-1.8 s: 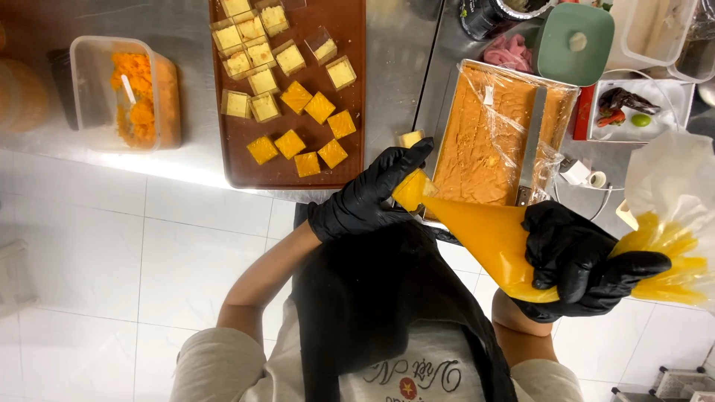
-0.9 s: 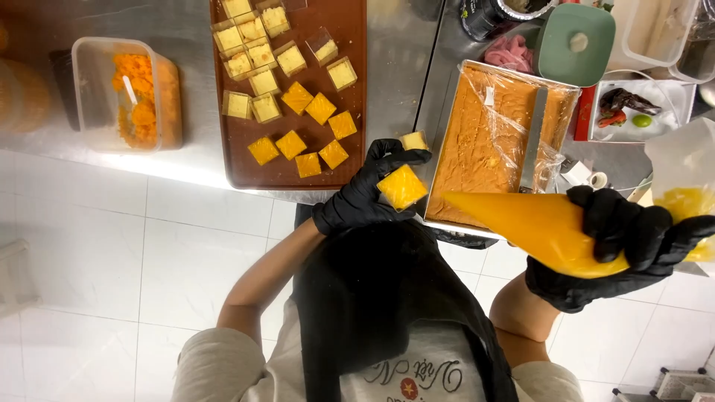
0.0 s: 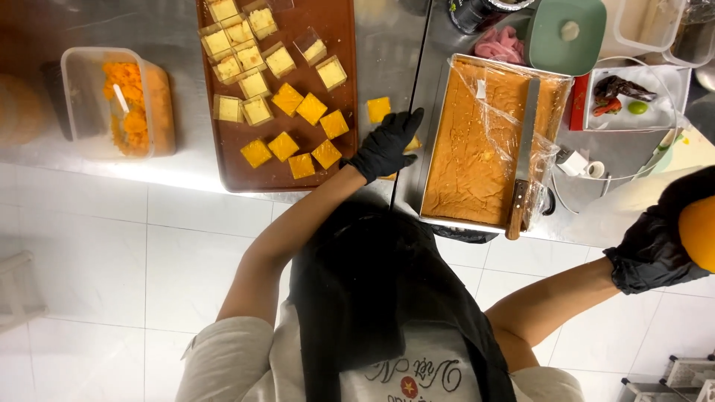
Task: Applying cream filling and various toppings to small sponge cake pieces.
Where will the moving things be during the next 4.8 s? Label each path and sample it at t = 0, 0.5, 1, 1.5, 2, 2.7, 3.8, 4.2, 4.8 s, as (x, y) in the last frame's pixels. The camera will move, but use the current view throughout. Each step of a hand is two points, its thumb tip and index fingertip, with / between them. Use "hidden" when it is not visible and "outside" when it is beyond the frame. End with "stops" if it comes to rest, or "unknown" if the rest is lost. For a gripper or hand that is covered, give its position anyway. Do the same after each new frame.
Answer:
piping bag of yellow cream: (698, 232) (627, 191) (627, 190) (630, 195) (611, 206) (468, 180) (468, 184) (605, 206) (564, 202)
small sponge cake in clear square cup: (412, 143) (426, 137) (425, 175) (425, 203) (416, 202) (404, 134) (402, 138) (391, 167) (407, 187)
left hand: (410, 156)/(419, 109) (413, 146)/(418, 120) (408, 182)/(421, 144) (404, 193)/(420, 167) (421, 200)/(421, 165) (405, 129)/(407, 102) (403, 147)/(411, 100) (420, 188)/(421, 115) (424, 201)/(424, 135)
right hand: (713, 240)/outside (667, 197)/(651, 181) (668, 195)/(651, 173) (663, 199)/(657, 170) (668, 188)/(647, 202) (429, 165)/(427, 131) (430, 165)/(419, 143) (670, 172)/(665, 178) (656, 192)/(649, 193)

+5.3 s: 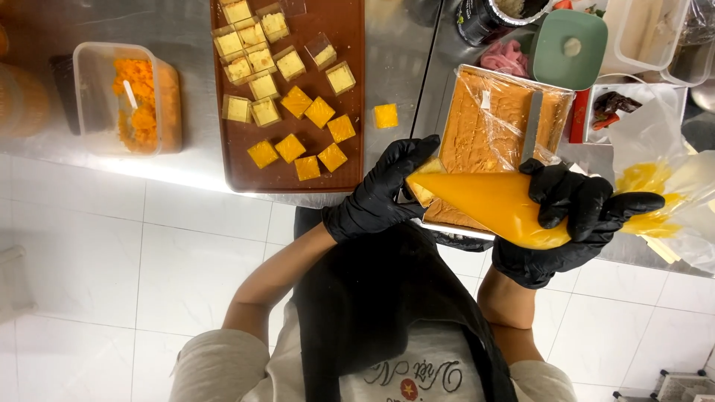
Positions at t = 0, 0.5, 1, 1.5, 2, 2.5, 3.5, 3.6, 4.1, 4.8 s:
piping bag of yellow cream: (523, 207) (515, 217) (524, 221) (531, 220) (534, 216) (527, 222) (599, 227) (598, 226) (591, 213) (586, 207)
small sponge cake in clear square cup: (425, 183) (424, 182) (422, 182) (421, 183) (421, 182) (418, 181) (407, 181) (401, 185) (280, 176) (279, 171)
left hand: (430, 204)/(435, 141) (425, 209)/(432, 141) (422, 205)/(430, 143) (423, 208)/(429, 147) (424, 204)/(429, 145) (418, 204)/(425, 146) (399, 198)/(409, 169) (393, 197)/(404, 168) (295, 183)/(271, 161) (378, 187)/(383, 153)
right hand: (641, 213)/(574, 234) (642, 224)/(654, 207) (666, 228)/(581, 256) (671, 237)/(585, 259) (644, 235)/(607, 226) (636, 243)/(649, 216) (680, 234)/(660, 247) (686, 230)/(654, 249) (641, 229)/(650, 201) (651, 196)/(629, 220)

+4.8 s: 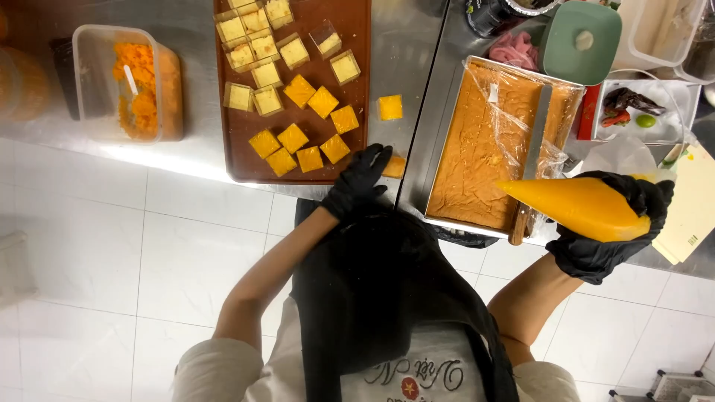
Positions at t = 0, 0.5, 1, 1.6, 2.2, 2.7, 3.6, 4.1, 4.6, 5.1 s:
piping bag of yellow cream: (595, 208) (632, 210) (544, 216) (515, 233) (525, 226) (532, 225) (509, 245) (522, 245) (566, 228) (513, 195)
small sponge cake in clear square cup: (393, 166) (426, 166) (444, 187) (455, 194) (460, 195) (466, 186) (457, 179) (459, 182) (442, 180) (404, 172)
left hand: (383, 182)/(389, 148) (423, 188)/(416, 153) (436, 208)/(425, 161) (436, 214)/(429, 169) (431, 214)/(426, 171) (429, 208)/(421, 165) (420, 203)/(414, 164) (419, 203)/(414, 167) (429, 201)/(420, 159) (393, 177)/(400, 154)
right hand: (662, 198)/(639, 222) (689, 224)/(691, 206) (652, 221)/(589, 240) (633, 248)/(554, 266) (636, 245)/(646, 239) (652, 245)/(576, 262) (613, 264)/(559, 246) (656, 274)/(562, 278) (672, 242)/(680, 226) (536, 163)/(522, 154)

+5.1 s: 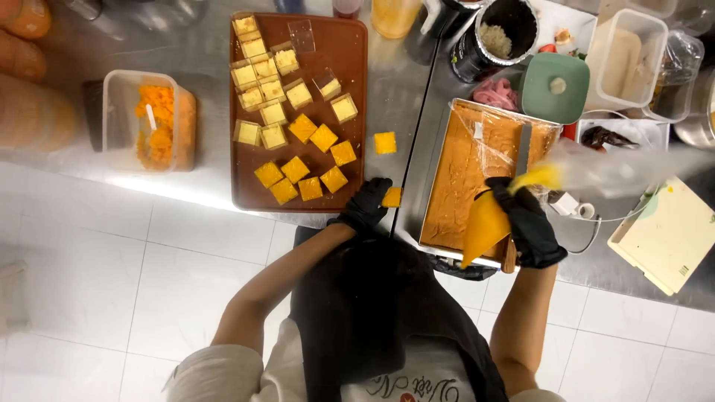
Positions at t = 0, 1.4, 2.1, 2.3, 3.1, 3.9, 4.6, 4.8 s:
piping bag of yellow cream: (492, 218) (490, 201) stops
small sponge cake in clear square cup: (391, 197) (387, 191) (365, 206) (361, 201) (342, 193) (352, 195) (387, 192) (395, 198)
black can of orange floss: hidden (466, 4) outside (487, 32) (399, 175) (404, 165) stops
left hand: (385, 205)/(391, 184) (388, 199)/(380, 180) (373, 223)/(362, 197) (369, 216)/(357, 191) (359, 206)/(340, 175) (369, 211)/(350, 171) (396, 210)/(385, 161) (402, 212)/(396, 167)
right hand: (511, 188)/(499, 181) (499, 75)/(506, 63) (495, 4)/outside (489, 91)/(485, 69) (416, 202)/(410, 180) (395, 181)/(394, 171) (418, 192)/(407, 168) (407, 198)/(398, 174)

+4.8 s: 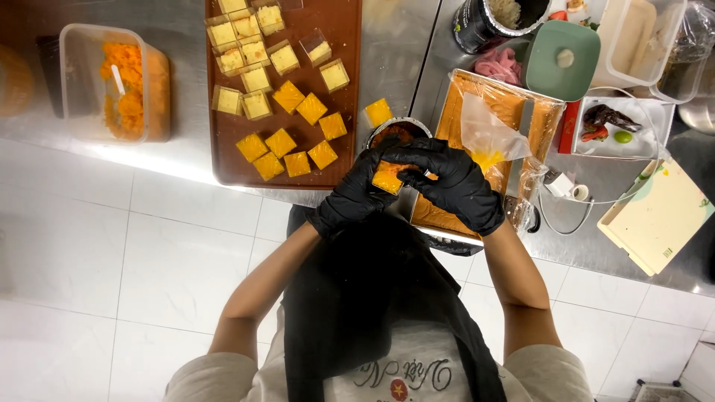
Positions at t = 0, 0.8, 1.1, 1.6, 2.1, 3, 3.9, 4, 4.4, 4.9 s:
small sponge cake in clear square cup: (388, 178) (398, 178) (401, 179) (398, 177) (397, 173) (390, 158) (389, 158) (388, 161) (390, 169) (396, 185)
pinch of orange floss: (400, 169) (398, 168) (404, 170) (402, 169) (395, 167) (391, 154) (388, 154) (387, 157) (389, 168) (397, 183)
left hand: (395, 193)/(390, 144) (391, 182)/(395, 152) (397, 181)/(400, 149) (393, 168)/(401, 155) (397, 180)/(397, 150) (383, 169)/(381, 141) (381, 170)/(377, 142) (376, 167)/(374, 145) (375, 165)/(377, 144) (390, 180)/(396, 161)
right hand: (401, 181)/(392, 154) (408, 171)/(409, 140) (412, 167)/(413, 144) (408, 176)/(414, 139) (417, 172)/(425, 141) (395, 179)/(413, 147) (397, 195)/(396, 171) (397, 201)/(395, 178) (405, 207)/(412, 186) (411, 178)/(431, 137)

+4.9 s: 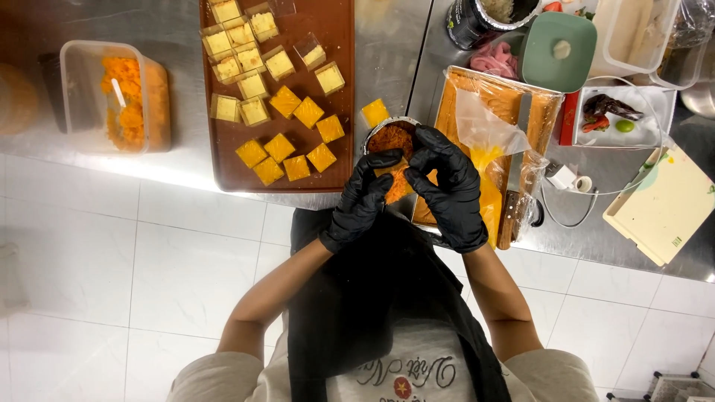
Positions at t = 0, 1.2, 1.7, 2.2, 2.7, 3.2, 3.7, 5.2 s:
small sponge cake in clear square cup: (394, 183) (404, 203) (390, 188) (361, 161) (366, 159) (368, 156) (383, 132) (384, 155)
black can of pale floss: (490, 18) (490, 18) (490, 18) outside (462, 21) (416, 57) stops
pinch of orange floss: (394, 182) (403, 202) (390, 187) (361, 160) (366, 156) (366, 155) (381, 131) (376, 154)
pinch of pale floss: hidden hidden hidden hidden hidden (412, 56) (422, 102) (398, 155)
left hand: (388, 179)/(393, 160) (392, 209)/(397, 177) (383, 184)/(394, 170) (352, 156)/(361, 142) (369, 166)/(368, 142) (380, 180)/(368, 137) (389, 154)/(380, 115) (392, 174)/(378, 134)
right hand: (408, 176)/(426, 134) (402, 196)/(390, 158) (427, 140)/(420, 116) outside (449, 46)/(443, 40) (415, 52)/(405, 43) (449, 100)/(436, 76) (404, 168)/(399, 136)

